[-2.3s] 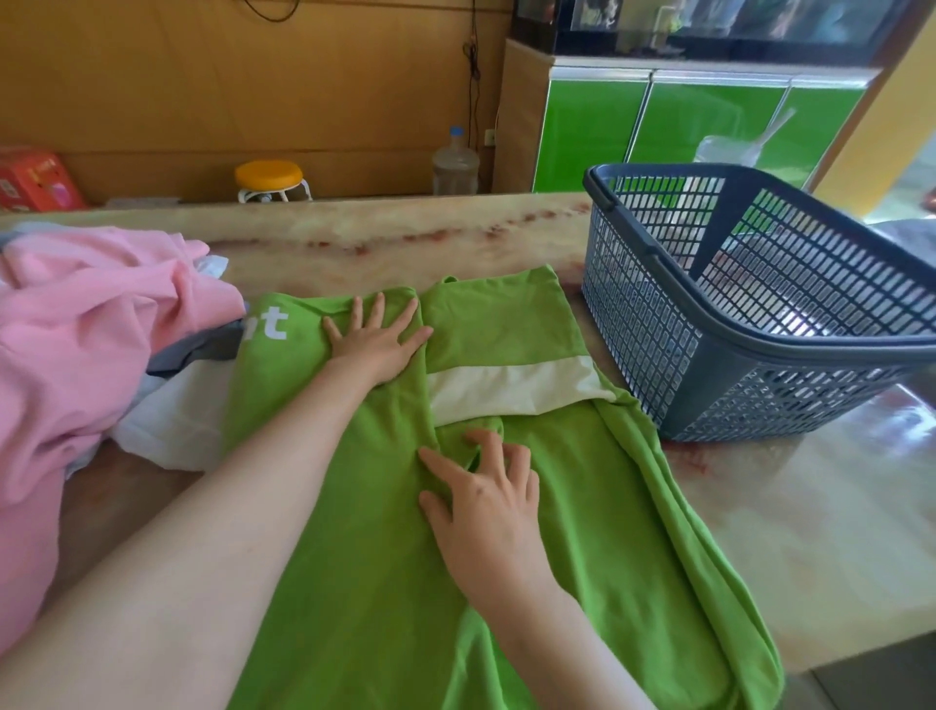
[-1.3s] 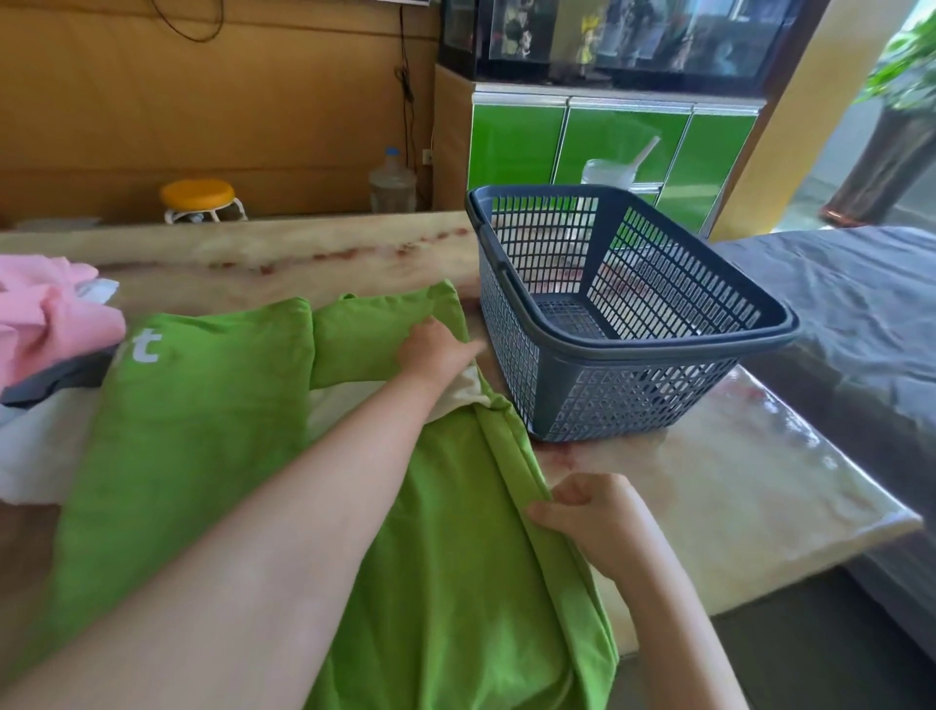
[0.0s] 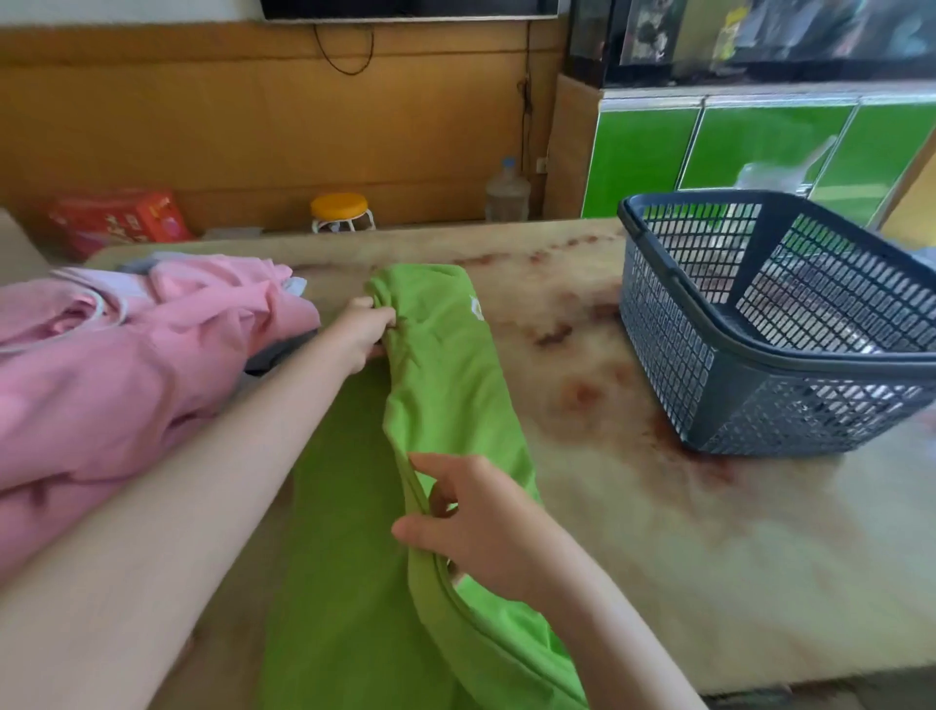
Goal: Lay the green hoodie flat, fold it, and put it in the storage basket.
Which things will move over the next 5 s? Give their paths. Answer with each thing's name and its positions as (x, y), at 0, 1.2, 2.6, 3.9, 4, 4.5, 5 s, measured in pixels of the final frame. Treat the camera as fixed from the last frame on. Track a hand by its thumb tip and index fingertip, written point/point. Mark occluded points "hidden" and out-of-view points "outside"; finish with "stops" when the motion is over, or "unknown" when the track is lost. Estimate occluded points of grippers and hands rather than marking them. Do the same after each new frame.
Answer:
green hoodie: (417, 490) (408, 494) (392, 483) (438, 438) (441, 440) (411, 459) (419, 533)
left hand: (387, 326)/(401, 314) (354, 338)/(330, 291) (411, 355)/(412, 329) (450, 281)/(451, 283) (461, 294)/(463, 294) (452, 415)/(456, 367) (415, 466)/(400, 404)
right hand: (393, 512)/(398, 436) (326, 570)/(339, 475) (352, 485)/(396, 407) (482, 424)/(490, 393) (482, 423)/(491, 394) (464, 465)/(486, 403) (475, 495)/(512, 447)

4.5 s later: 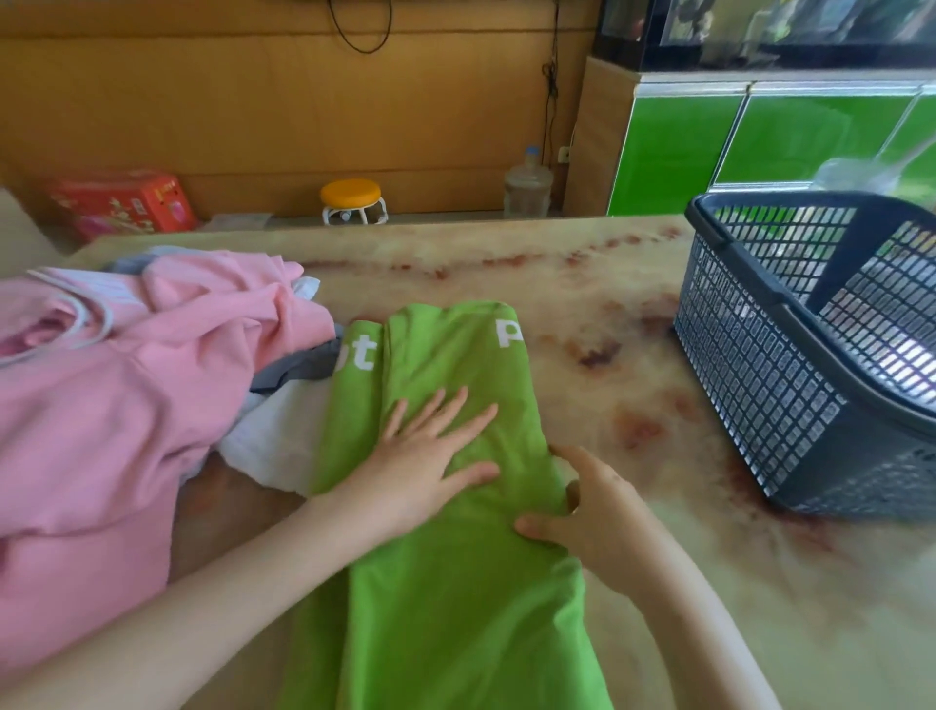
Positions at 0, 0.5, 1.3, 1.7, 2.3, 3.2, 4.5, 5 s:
green hoodie: (446, 512) (458, 611) (443, 689) outside outside outside outside outside
left hand: (499, 466)/(497, 398) (453, 527)/(434, 447) outside outside outside outside unknown
right hand: (510, 523)/(532, 442) (529, 571)/(568, 503) outside outside outside outside unknown

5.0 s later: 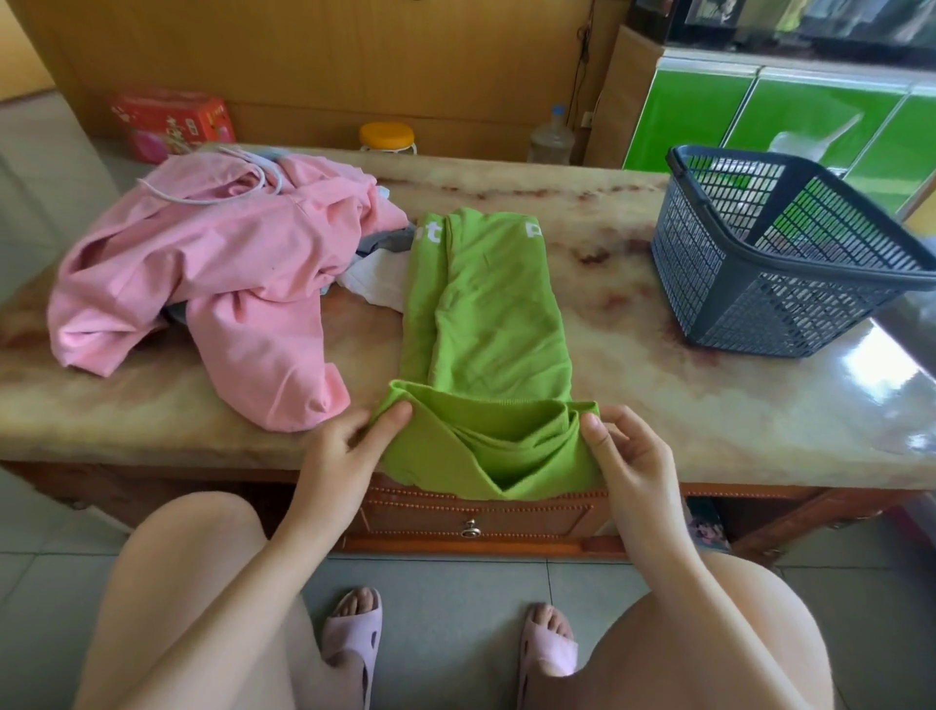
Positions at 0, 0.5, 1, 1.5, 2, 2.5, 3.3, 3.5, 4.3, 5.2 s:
green hoodie: (490, 359) (484, 342) (483, 345) (486, 345) (487, 347) (484, 347) (481, 340) (482, 342) (478, 337) (491, 334)
left hand: (408, 405)/(405, 433) (414, 370)/(391, 410) (442, 408)/(397, 353) (403, 401)/(422, 400) (413, 408)/(427, 403) (440, 484)/(445, 393) (417, 341)/(401, 370) (415, 369)/(385, 337) (434, 433)/(435, 353) (438, 327)/(399, 299)
right hand: (585, 417)/(566, 429) (546, 386)/(560, 356) (537, 413)/(566, 362) (562, 414)/(565, 383) (557, 412)/(570, 381) (544, 498)/(539, 397) (543, 391)/(561, 336) (538, 388)/(546, 355) (535, 436)/(546, 367) (563, 323)/(579, 367)

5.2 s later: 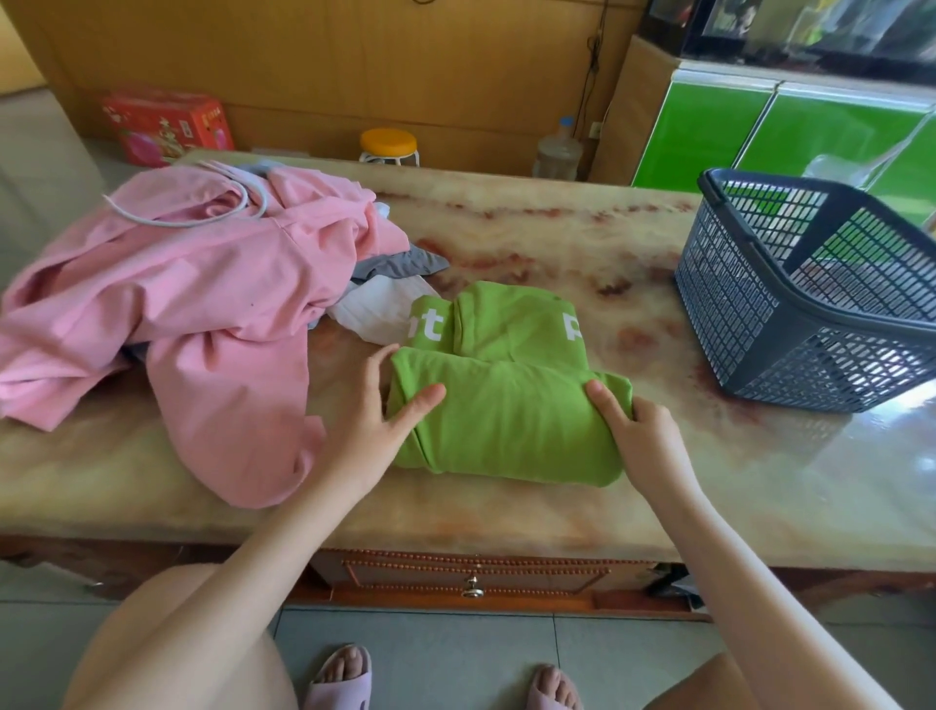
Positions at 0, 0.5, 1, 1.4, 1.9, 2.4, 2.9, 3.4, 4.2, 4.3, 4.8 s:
green hoodie: (505, 392) (506, 392) (508, 391) (513, 391) (506, 395) (505, 392) (511, 321) (506, 337) (514, 366) stops
left hand: (443, 388)/(398, 346) (428, 443)/(397, 403) (388, 418)/(384, 428) (407, 379)/(411, 387) (389, 400)/(381, 366) (432, 494)/(447, 375) (457, 283)/(428, 268) (431, 263)/(408, 284) (443, 379)/(411, 342) (447, 391)/(397, 347) (446, 305)/(443, 336)
right hand: (590, 381)/(607, 431) (582, 430)/(605, 395) (595, 408)/(604, 430) (593, 405)/(603, 431) (580, 409)/(599, 386) (571, 500)/(577, 378) (584, 307)/(581, 297) (568, 283)/(585, 265) (583, 328)/(587, 332) (585, 329)/(585, 334) (584, 328)/(588, 344)

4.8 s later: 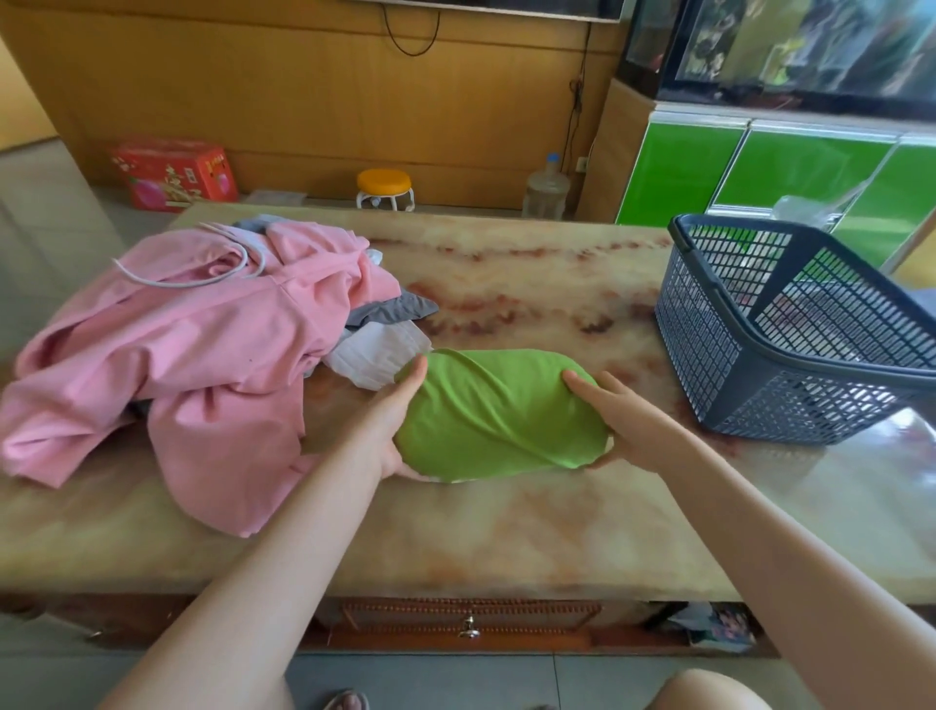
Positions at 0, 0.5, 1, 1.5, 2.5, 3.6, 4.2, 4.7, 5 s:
green hoodie: (500, 413) (497, 424) (501, 428) (499, 424) (589, 270) (784, 248) (752, 299) (741, 314) (740, 319)
left hand: (431, 359)/(430, 384) (415, 400)/(408, 419) (418, 424)/(445, 404) (438, 416)/(447, 398) (517, 281)/(517, 210) (745, 232)/(729, 201) (714, 306)/(706, 256) (717, 319)/(699, 277) (699, 311)/(705, 261)
right hand: (561, 375)/(568, 388) (561, 388)/(570, 387) (567, 416)/(571, 357) (559, 427)/(545, 375) (688, 278)/(666, 197) (834, 266)/(828, 203) (779, 320)/(781, 262) (784, 349)/(770, 265) (781, 348)/(767, 267)

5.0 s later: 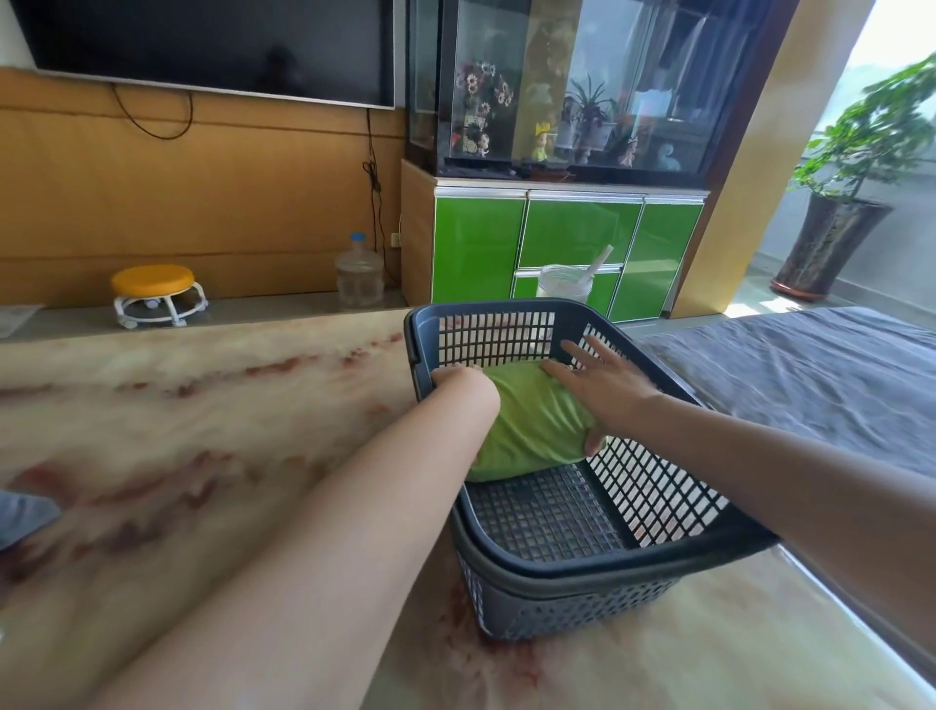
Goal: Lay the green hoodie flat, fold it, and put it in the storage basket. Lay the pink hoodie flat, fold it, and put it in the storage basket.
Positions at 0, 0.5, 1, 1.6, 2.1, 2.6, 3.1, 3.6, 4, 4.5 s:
dark blue plastic storage basket: (573, 471) (573, 471) (571, 464) (592, 506) (544, 477) stops
left hand: (466, 432)/(465, 359) (479, 405)/(465, 352) (445, 391)/(451, 341) (446, 459)/(415, 376) (376, 420)/(344, 375) outside outside outside outside outside
right hand: (576, 454)/(538, 354) (581, 453)/(542, 356) (634, 391)/(598, 333) (684, 417)/(625, 364) (522, 408)/(513, 366) outside outside outside outside outside

